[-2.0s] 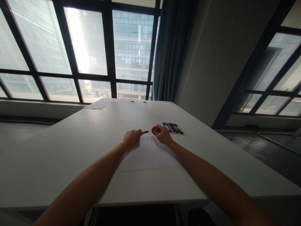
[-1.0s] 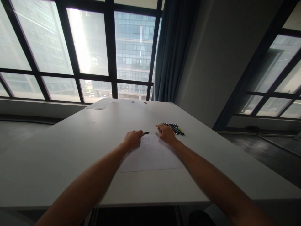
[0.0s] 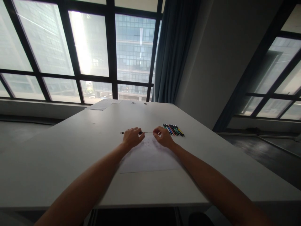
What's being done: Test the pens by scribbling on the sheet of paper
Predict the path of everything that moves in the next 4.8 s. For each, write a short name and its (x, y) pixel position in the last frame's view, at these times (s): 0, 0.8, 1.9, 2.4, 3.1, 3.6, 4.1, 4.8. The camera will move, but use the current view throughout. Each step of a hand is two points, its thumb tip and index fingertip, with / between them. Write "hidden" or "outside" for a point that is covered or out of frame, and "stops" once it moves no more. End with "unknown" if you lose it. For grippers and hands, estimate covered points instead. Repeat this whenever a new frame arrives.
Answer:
white pen with black grip: (133, 133) (137, 134) (135, 134) (126, 132) (134, 137) (134, 138) (133, 137) (132, 132)
left hand: (143, 133)/(141, 134) (146, 134)/(146, 134) (147, 137)/(144, 138) (136, 129)/(135, 131) (136, 138)/(142, 134) (136, 134)/(138, 134) (138, 137)/(138, 137) (137, 131)/(137, 132)
right hand: (154, 133)/(154, 133) (150, 135)/(150, 135) (149, 136)/(148, 137) (157, 132)/(157, 133) (159, 132)/(159, 133) (155, 136)/(155, 136) (156, 134)/(155, 136) (158, 132)/(157, 133)

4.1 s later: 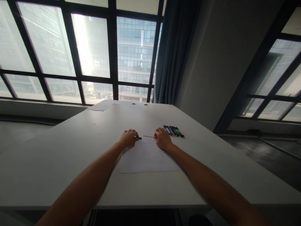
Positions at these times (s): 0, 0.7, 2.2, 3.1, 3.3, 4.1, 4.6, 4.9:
white pen with black grip: (133, 137) (132, 132) (137, 134) (140, 135) stops
left hand: (138, 138)/(139, 138) (137, 132)/(138, 133) (142, 134)/(142, 133) (144, 136)/(145, 135) stops
right hand: (156, 135)/(155, 137) (158, 133)/(157, 134) (153, 131)/(153, 132) (154, 132)/(153, 129) (157, 136)/(156, 135) (152, 135)/(150, 134) stops

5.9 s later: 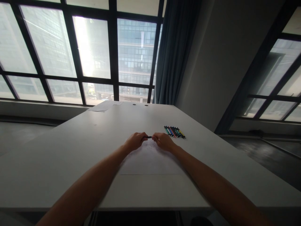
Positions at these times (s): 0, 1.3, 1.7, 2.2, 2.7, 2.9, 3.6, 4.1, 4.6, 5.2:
white pen with black grip: (144, 137) (148, 135) (152, 135) (154, 139) (155, 138) (164, 135) (163, 137) (162, 136) (155, 137) (154, 136)
left hand: (147, 138)/(148, 137) (148, 137)/(147, 136) (144, 139)/(146, 140) (141, 139)/(143, 140) (143, 141)/(143, 141) (146, 145)/(143, 142) (145, 146)/(143, 142) (145, 145)/(143, 140) (155, 148)/(159, 139) (153, 146)/(159, 142)
right hand: (152, 138)/(152, 138) (153, 135)/(151, 131) (153, 138)/(152, 135) (148, 145)/(155, 142) (147, 144)/(155, 141) (156, 129)/(158, 136) (155, 142)/(157, 143) (154, 138)/(155, 139) (155, 135)/(154, 127) (154, 134)/(152, 130)

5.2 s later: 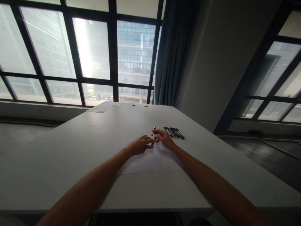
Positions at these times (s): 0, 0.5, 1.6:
white pen with black grip: (153, 137) (189, 131) (183, 134)
left hand: (153, 148)/(158, 143) (144, 139)/(147, 139) (142, 142)/(139, 135)
right hand: (154, 135)/(151, 132) (186, 129)/(185, 129) (148, 141)/(149, 136)

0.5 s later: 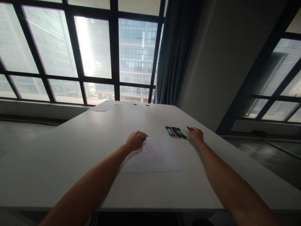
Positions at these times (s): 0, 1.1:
white pen with black grip: (191, 130) (185, 133)
left hand: (146, 138)/(148, 138) (144, 141)/(140, 134)
right hand: (188, 129)/(187, 128) (149, 140)/(150, 135)

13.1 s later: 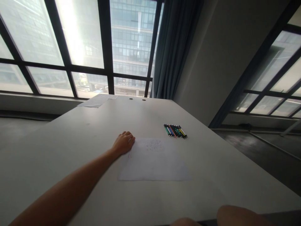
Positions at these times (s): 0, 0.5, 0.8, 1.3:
bunch of colored pens: (174, 131) (174, 131) (173, 130) (161, 123)

